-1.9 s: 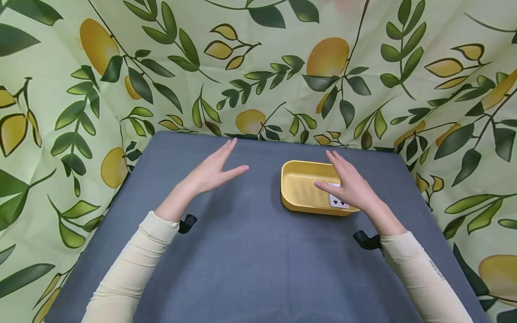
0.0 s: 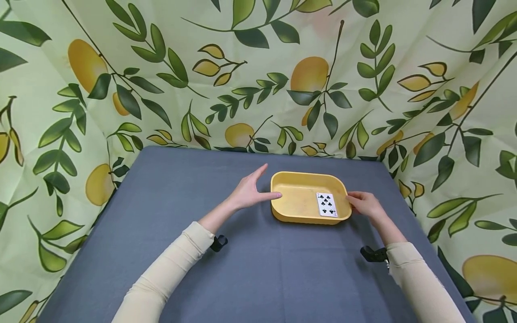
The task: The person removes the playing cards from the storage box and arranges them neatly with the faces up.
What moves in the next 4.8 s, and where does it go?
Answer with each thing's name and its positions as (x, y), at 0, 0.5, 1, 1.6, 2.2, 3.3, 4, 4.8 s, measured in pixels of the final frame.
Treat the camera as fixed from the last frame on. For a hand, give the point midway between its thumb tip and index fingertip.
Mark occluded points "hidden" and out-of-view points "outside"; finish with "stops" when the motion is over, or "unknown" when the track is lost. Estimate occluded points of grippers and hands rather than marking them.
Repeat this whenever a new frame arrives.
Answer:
seven of clubs playing card: (326, 205) (326, 205) (326, 205) (328, 204) (329, 204) (329, 202) (293, 183) (253, 190)
left hand: (276, 179) (293, 183) (315, 191) (331, 203) (331, 204) (331, 202) (294, 182) (252, 190)

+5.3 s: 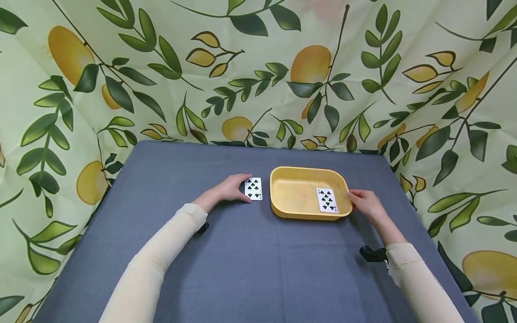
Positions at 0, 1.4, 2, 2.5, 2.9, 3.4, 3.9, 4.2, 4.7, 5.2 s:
eight of clubs playing card: (327, 200) (327, 200) (327, 200) (327, 200) (327, 200) (328, 200) (328, 201) (328, 201) (328, 201) (318, 192)
left hand: (253, 188) (257, 179) (288, 175) (312, 184) (323, 189) (332, 198) (330, 202) (330, 200) (329, 199) (319, 191)

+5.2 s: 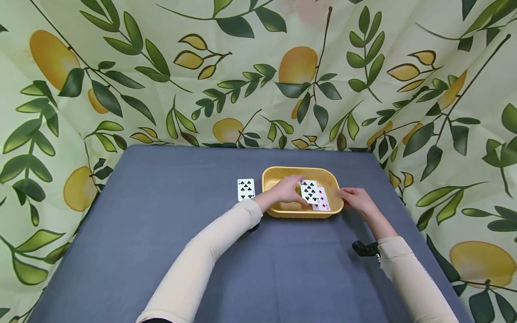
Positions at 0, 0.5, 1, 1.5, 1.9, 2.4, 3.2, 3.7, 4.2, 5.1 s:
eight of clubs playing card: (309, 191) (268, 175) (225, 189) (224, 189) (226, 190) stops
left hand: (310, 190) (266, 174) (223, 187) (223, 188) (225, 188) (225, 188) (223, 185) (239, 173) (262, 172) (301, 176)

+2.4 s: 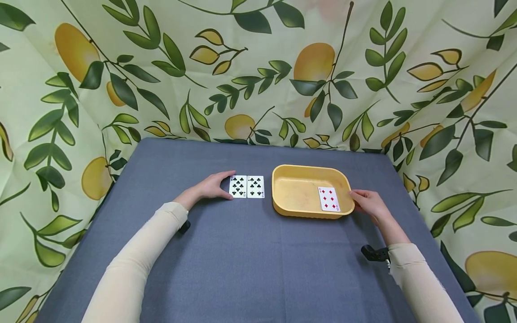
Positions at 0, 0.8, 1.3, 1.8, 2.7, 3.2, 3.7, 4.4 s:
left hand: (236, 185) (234, 182) (250, 170) (274, 170) (313, 175) (327, 183) (336, 194) (336, 200)

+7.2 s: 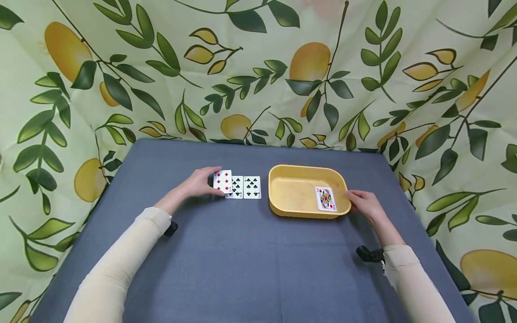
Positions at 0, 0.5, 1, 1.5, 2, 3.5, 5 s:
left hand: (224, 181) (215, 186) (217, 185) (217, 185) (218, 180) (292, 174) (331, 199)

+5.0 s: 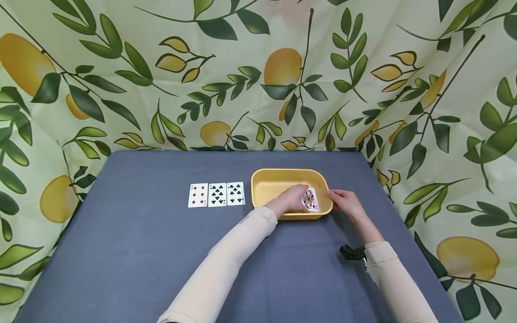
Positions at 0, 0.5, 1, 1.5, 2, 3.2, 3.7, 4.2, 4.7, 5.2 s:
queen of diamonds playing card: (309, 199) (309, 200) (309, 198) (301, 191) (266, 180) (174, 195) (174, 194) (173, 194) (175, 199) (175, 199)
left hand: (313, 199) (313, 200) (313, 198) (304, 190) (269, 178) (176, 194) (176, 195) (177, 193) (184, 183) (212, 172)

